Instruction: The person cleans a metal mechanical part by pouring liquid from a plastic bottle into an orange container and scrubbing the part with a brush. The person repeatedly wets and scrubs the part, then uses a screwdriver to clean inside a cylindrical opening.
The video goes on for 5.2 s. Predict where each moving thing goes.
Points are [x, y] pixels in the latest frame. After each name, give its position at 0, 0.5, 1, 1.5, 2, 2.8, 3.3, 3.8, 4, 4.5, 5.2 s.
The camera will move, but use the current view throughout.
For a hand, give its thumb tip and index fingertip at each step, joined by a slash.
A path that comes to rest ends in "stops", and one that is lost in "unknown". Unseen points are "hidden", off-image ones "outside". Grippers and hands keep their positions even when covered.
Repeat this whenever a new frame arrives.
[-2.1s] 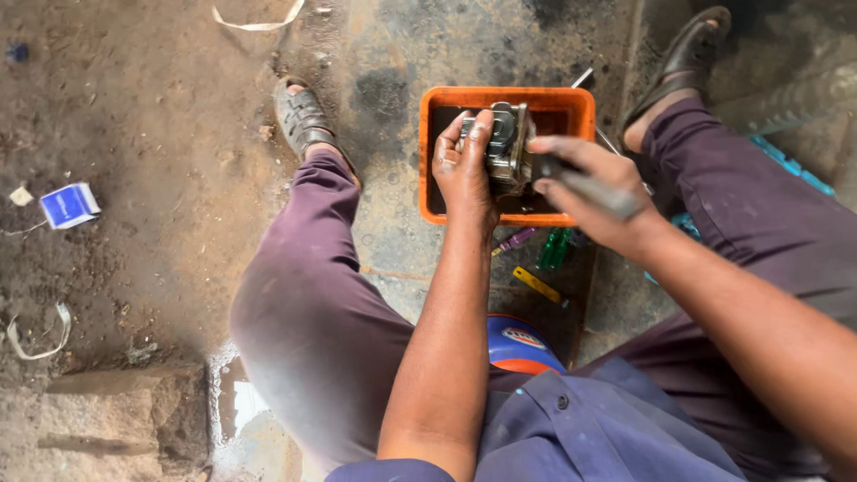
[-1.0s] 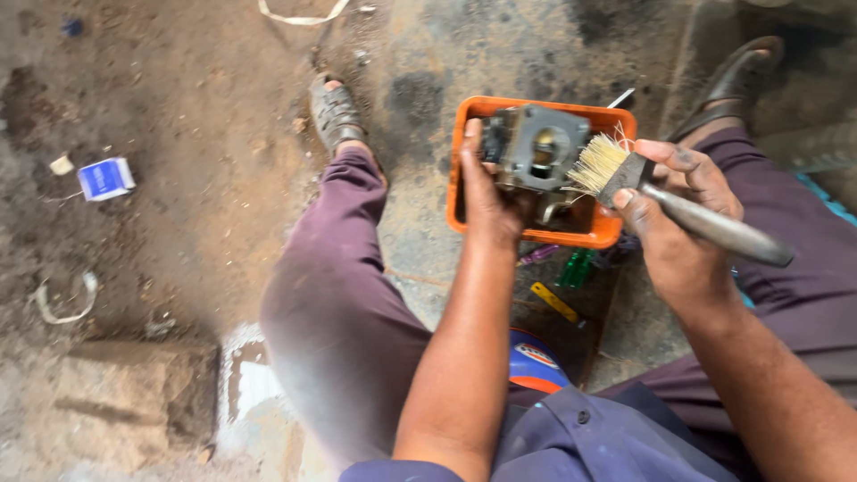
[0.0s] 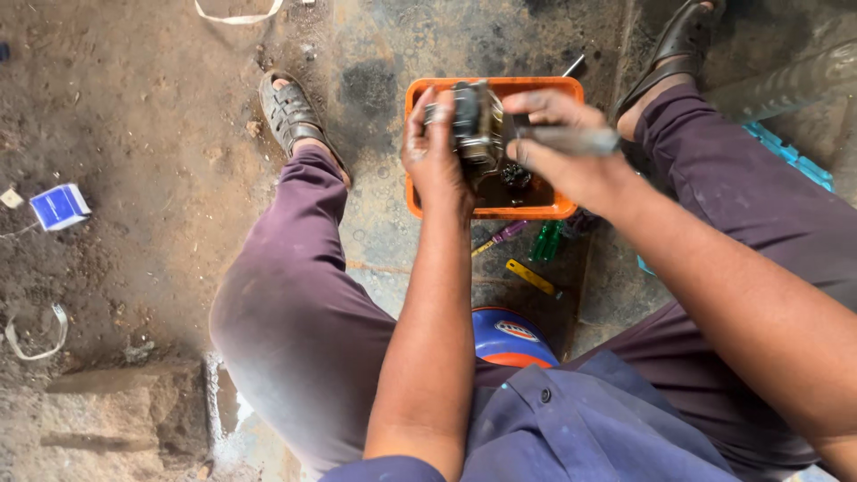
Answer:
metal throttle body: [474, 129] [429, 112] [469, 125] [460, 111] [452, 134] [460, 122] [457, 130] [473, 108] [468, 114] stops
paint brush with grey handle: [552, 137] [563, 110] [648, 93] [544, 136] [562, 116] [590, 105] [636, 112] [538, 145] [534, 133] [542, 137] [542, 133]
left hand: [442, 101]/[433, 91] [380, 88]/[409, 79] [422, 110]/[428, 90] [484, 114]/[464, 93] [459, 116]/[444, 103] [467, 113]/[450, 97] [414, 111]/[430, 100] [486, 105]/[472, 92] [490, 108]/[473, 94] [460, 98]/[447, 88] [466, 97]/[457, 87]
right hand: [516, 154]/[516, 108] [556, 121]/[550, 117] [611, 133]/[636, 92] [507, 141]/[493, 110] [524, 162]/[513, 135] [515, 137]/[527, 115] [574, 121]/[566, 92] [516, 143]/[504, 113] [508, 147]/[497, 114] [512, 140]/[505, 109] [516, 146]/[502, 124]

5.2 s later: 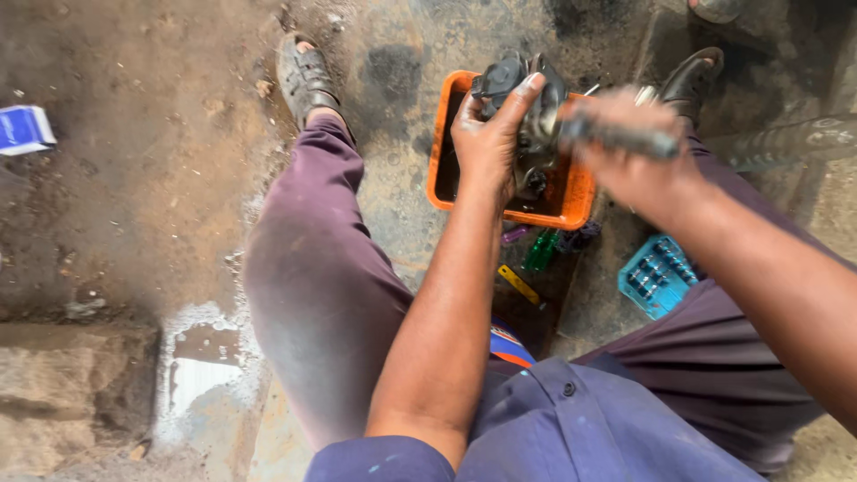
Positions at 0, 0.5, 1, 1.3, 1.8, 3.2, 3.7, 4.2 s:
metal throttle body: [520, 104] [527, 104] [547, 101] [521, 98] [539, 132] [560, 68] [566, 71] [568, 91]
paint brush with grey handle: [600, 133] [752, 61] [666, 136] [622, 139] [684, 111] [678, 85] [703, 60] [712, 17]
left hand: [531, 84]/[514, 77] [484, 84]/[504, 75] [531, 82]/[518, 69] [540, 82]/[519, 71] [491, 69]/[509, 82] [531, 78]/[527, 67] [531, 69]/[523, 85] [537, 72]/[529, 64]
right hand: [569, 141]/[564, 117] [681, 89]/[676, 66] [609, 147]/[619, 98] [580, 156]/[575, 117] [626, 132]/[633, 83] [644, 66]/[654, 44] [658, 45]/[664, 26] [677, 28]/outside

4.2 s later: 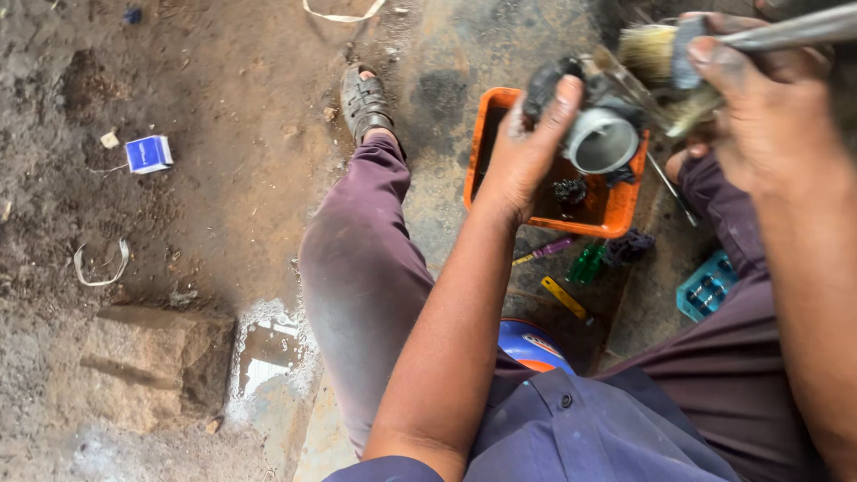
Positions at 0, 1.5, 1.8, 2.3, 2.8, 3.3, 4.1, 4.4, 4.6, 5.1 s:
metal throttle body: [603, 114] [540, 133] [537, 130] [537, 138] [544, 142] [567, 155] [571, 113] [601, 108] [592, 102] [575, 104]
paint brush with grey handle: [737, 43] [680, 175] [613, 151] stops
purple-handled screwdriver with yellow shaft: [541, 252] [541, 252] [541, 252] [541, 252] [541, 252] [541, 252] [693, 268] [716, 256] [649, 254] [657, 232]
left hand: [568, 98]/[570, 89] [502, 97]/[515, 95] [480, 99]/[517, 101] [488, 98]/[521, 105] [500, 104]/[537, 111] [506, 123]/[536, 120] [519, 105]/[523, 93] [549, 95]/[546, 77] [542, 102]/[538, 78] [531, 94]/[524, 73]
right hand: [706, 53]/[711, 26] [661, 172]/[666, 169] [657, 195]/[656, 199] [578, 259]/[586, 272] [599, 250]/[602, 259] [539, 264]/[540, 271] [694, 276]/[687, 282] [697, 226]/[718, 216] [640, 219]/[658, 203] [614, 207]/[635, 183]

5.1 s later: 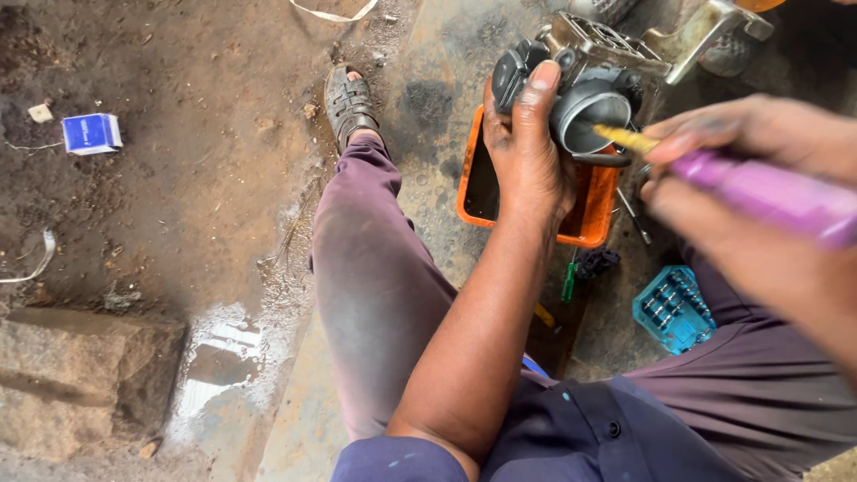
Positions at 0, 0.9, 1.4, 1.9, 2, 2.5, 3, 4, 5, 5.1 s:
metal throttle body: [584, 88] [576, 90] [570, 85] [564, 91] [562, 94] [562, 91] [566, 79] [572, 72] [576, 92] [575, 94]
purple-handled screwdriver with yellow shaft: [723, 174] [709, 177] [709, 163] [709, 170] [717, 156] [703, 159] [694, 136] [703, 82] [657, 147] [668, 114]
left hand: [547, 73]/[533, 57] [542, 75]/[526, 61] [540, 73]/[517, 63] [529, 72]/[513, 61] [527, 73]/[515, 63] [524, 75]/[512, 65] [542, 56]/[527, 54] [544, 51]/[526, 55] [551, 53]/[534, 57] [552, 55]/[536, 56]
right hand: [645, 171]/[672, 145] [641, 169]/[644, 140] [650, 164]/[658, 143] [649, 160]/[658, 141] [640, 163]/[648, 144] [627, 139]/[638, 115] [657, 143]/[666, 129] [642, 112]/[646, 115] [618, 124]/[626, 124] [619, 124]/[627, 125]

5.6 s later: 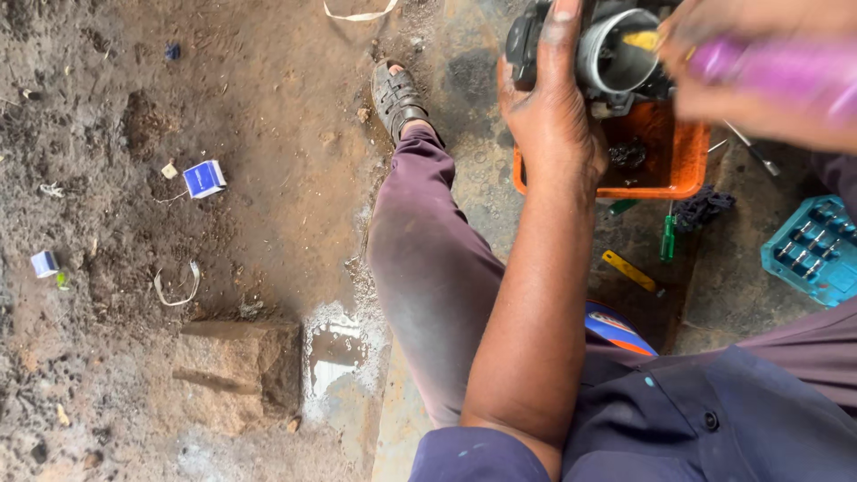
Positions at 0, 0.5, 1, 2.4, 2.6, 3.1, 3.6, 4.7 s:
metal throttle body: [603, 48] [598, 49] [590, 60] [569, 91] [582, 84] [627, 108] [724, 116] [769, 139]
purple-handled screwdriver with yellow shaft: [737, 62] [734, 112] [697, 151] [808, 131] [742, 260] [604, 263] stops
left hand: [562, 11]/[553, 15] [555, 19]/[541, 19] [546, 47]/[534, 32] [507, 60]/[523, 54] [503, 60]/[538, 52] [532, 69]/[587, 58] [586, 76]/[674, 81] [627, 101]/[703, 71]
right hand: [666, 91]/[678, 86] [672, 132]/[667, 122] [654, 164]/[663, 122] [751, 151]/[740, 148] [702, 256]/[718, 269] [731, 196]/[825, 99] [821, 213]/outside outside

